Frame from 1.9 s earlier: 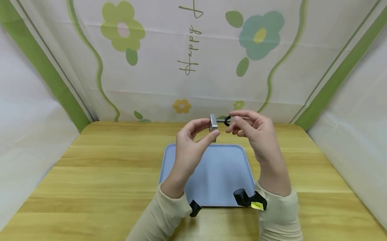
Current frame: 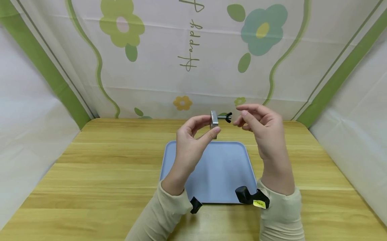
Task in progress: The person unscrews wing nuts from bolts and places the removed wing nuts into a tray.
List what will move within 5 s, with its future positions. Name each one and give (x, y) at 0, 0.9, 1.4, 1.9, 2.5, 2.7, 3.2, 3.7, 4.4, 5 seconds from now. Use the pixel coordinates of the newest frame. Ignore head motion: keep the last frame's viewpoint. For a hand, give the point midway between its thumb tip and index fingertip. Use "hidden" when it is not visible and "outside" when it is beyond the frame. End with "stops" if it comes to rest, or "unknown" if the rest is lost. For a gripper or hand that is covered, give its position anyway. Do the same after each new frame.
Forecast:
right hand: (240, 110) (231, 115) (231, 116) (231, 116) (235, 114) (234, 114) (232, 114) (231, 116) (243, 110) (234, 114)

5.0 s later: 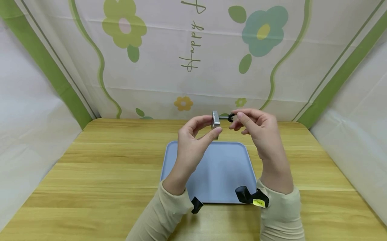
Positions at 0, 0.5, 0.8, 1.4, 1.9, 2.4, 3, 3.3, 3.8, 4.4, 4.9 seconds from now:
right hand: (235, 114) (234, 114) (232, 115) (233, 115) (241, 111) (236, 114) (234, 115) (232, 116) (231, 116) (245, 109) (237, 113)

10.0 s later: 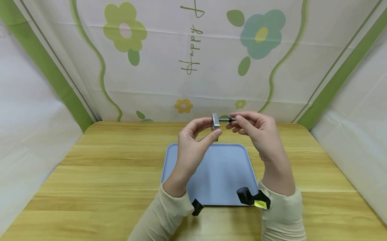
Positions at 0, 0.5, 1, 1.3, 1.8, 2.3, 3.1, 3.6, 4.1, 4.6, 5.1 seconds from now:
right hand: (233, 117) (233, 118) (232, 119) (244, 113) (241, 117) (235, 118) (232, 120) (241, 113) (238, 115) (233, 118) (233, 119)

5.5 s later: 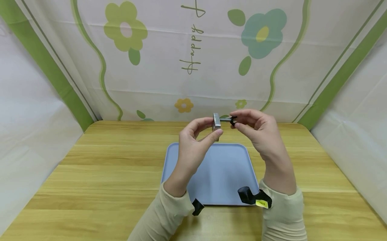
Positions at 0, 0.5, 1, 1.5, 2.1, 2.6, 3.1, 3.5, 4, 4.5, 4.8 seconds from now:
right hand: (233, 119) (244, 112) (235, 116) (232, 118) (231, 120) (244, 112) (239, 115) (234, 117) stops

